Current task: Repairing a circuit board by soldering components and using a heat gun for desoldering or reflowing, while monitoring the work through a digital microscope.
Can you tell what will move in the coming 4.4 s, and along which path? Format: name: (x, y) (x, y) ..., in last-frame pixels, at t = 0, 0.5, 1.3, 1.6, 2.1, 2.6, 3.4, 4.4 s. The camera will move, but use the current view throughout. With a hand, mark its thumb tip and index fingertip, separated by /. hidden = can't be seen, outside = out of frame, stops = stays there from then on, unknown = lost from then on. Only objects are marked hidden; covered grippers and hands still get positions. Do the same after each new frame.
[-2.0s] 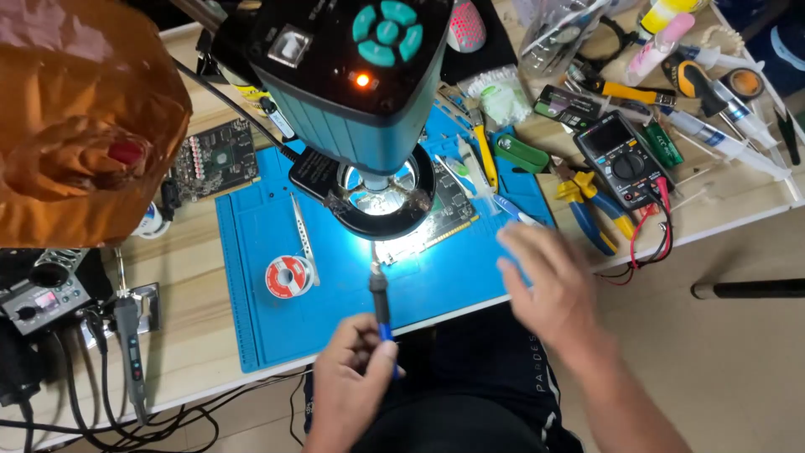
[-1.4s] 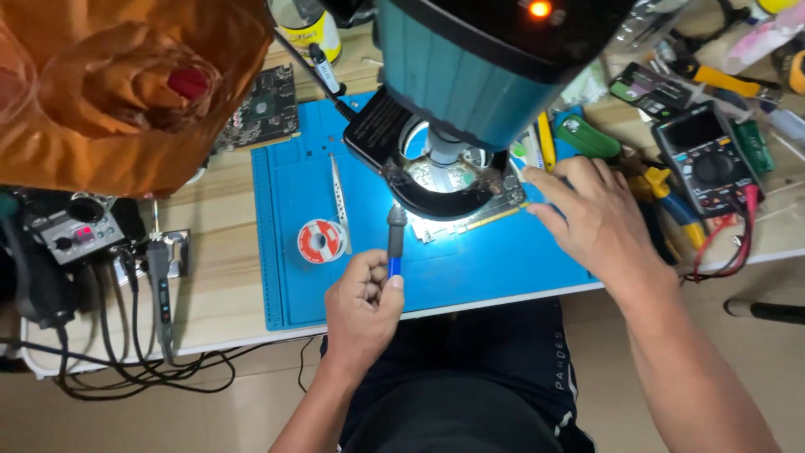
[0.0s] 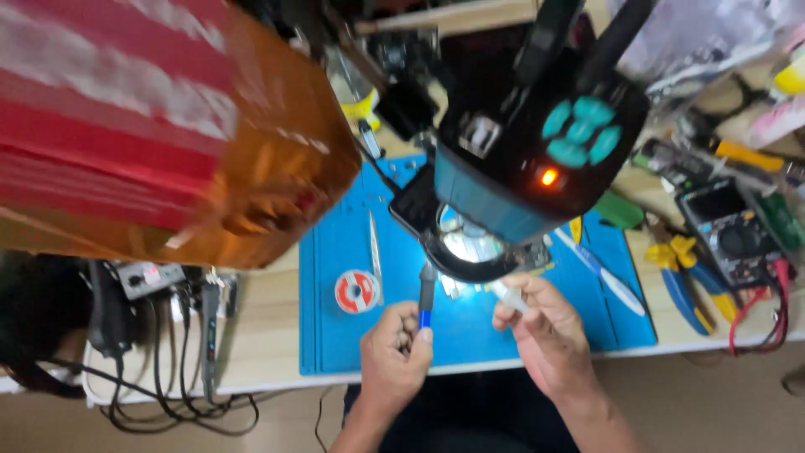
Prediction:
blue soldering iron: (426, 305) (426, 305) (428, 303) (428, 302) (429, 301) (430, 302) (483, 344) (531, 347)
flux syringe: (506, 294) (501, 297) (500, 297) (500, 297) (502, 297) (530, 294) (611, 218) (599, 250)
left hand: (426, 331)/(424, 319) (428, 329)/(427, 314) (429, 327)/(428, 313) (429, 326)/(429, 312) (430, 326)/(429, 312) (432, 326)/(431, 312) (487, 378)/(480, 356) (386, 287)/(366, 263)
right hand: (534, 313)/(506, 283) (523, 311)/(499, 285) (518, 309)/(497, 283) (516, 310)/(497, 283) (517, 312)/(497, 284) (543, 329)/(531, 293) (595, 281)/(610, 234) (515, 353)/(522, 335)

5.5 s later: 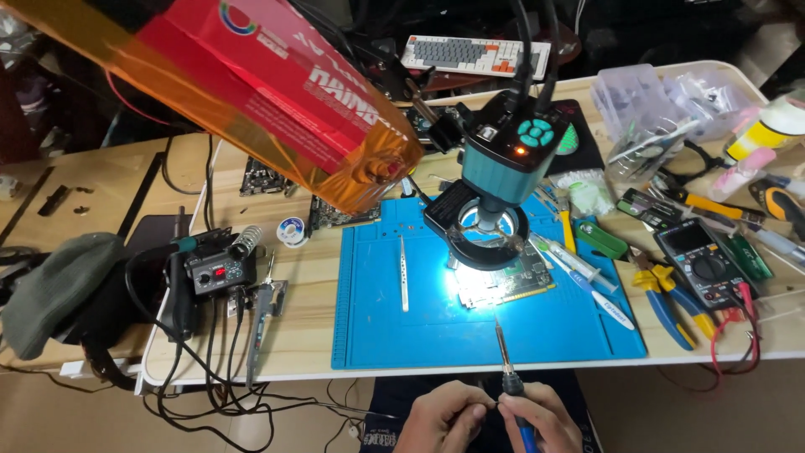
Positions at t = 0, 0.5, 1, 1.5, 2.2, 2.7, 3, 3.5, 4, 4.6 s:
blue soldering iron: (517, 403) (508, 396) (503, 357) (522, 352) (548, 312) (538, 308) stops
left hand: (479, 405)/(492, 409) (479, 394)/(478, 400) (473, 344)/(473, 355) (488, 336)/(486, 342) (452, 277)/(449, 283) (445, 283)/(444, 286) (444, 284)/(440, 288) (449, 285)/(447, 290) stops
right hand: (498, 410)/(501, 393) (490, 409)/(494, 395) (492, 359)/(489, 348) (505, 348)/(508, 337) (528, 304)/(528, 290) (519, 300)/(524, 294) (516, 300)/(524, 299) (515, 303)/(520, 291) stops

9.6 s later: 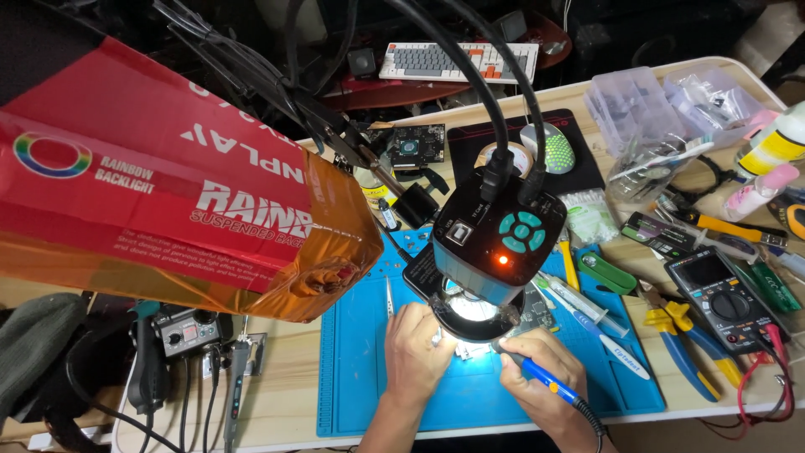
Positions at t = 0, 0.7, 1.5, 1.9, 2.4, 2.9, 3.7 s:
blue soldering iron: (523, 362) (523, 362) (529, 365) (535, 365) (543, 374) (545, 376) (531, 381)
red and white solder wick spool: hidden hidden hidden (394, 334) (343, 344) (326, 354) (326, 354)
left hand: (442, 330)/(437, 334) (442, 329)/(440, 331) (442, 326)/(443, 329) (400, 319)/(404, 322) (360, 330)/(339, 315) outside (159, 369)/(150, 384)
right hand: (504, 353)/(502, 344) (504, 353)/(501, 344) (509, 354)/(508, 343) (515, 353)/(514, 345) (522, 360)/(521, 354) (524, 363)/(525, 357) (510, 373)/(511, 360)

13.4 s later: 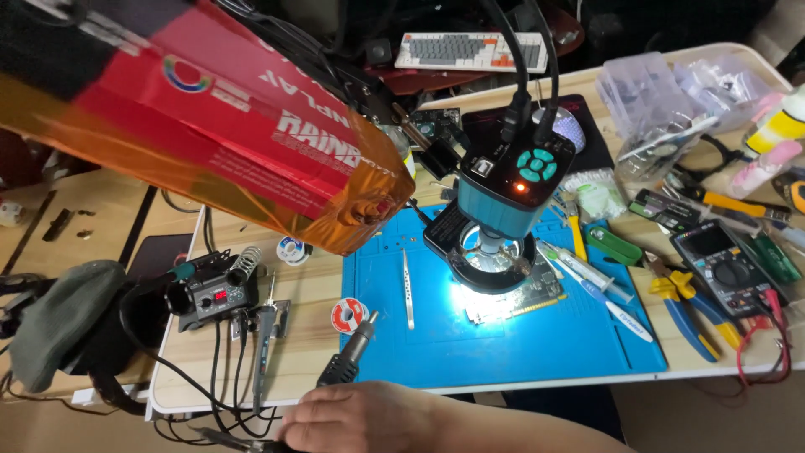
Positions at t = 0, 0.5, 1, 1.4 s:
blue soldering iron: (267, 447) (362, 452) outside (566, 369)
black heat gun: hidden hidden (340, 423) (394, 400)
right hand: outside/(282, 440) outside outside (546, 366)/(550, 347)

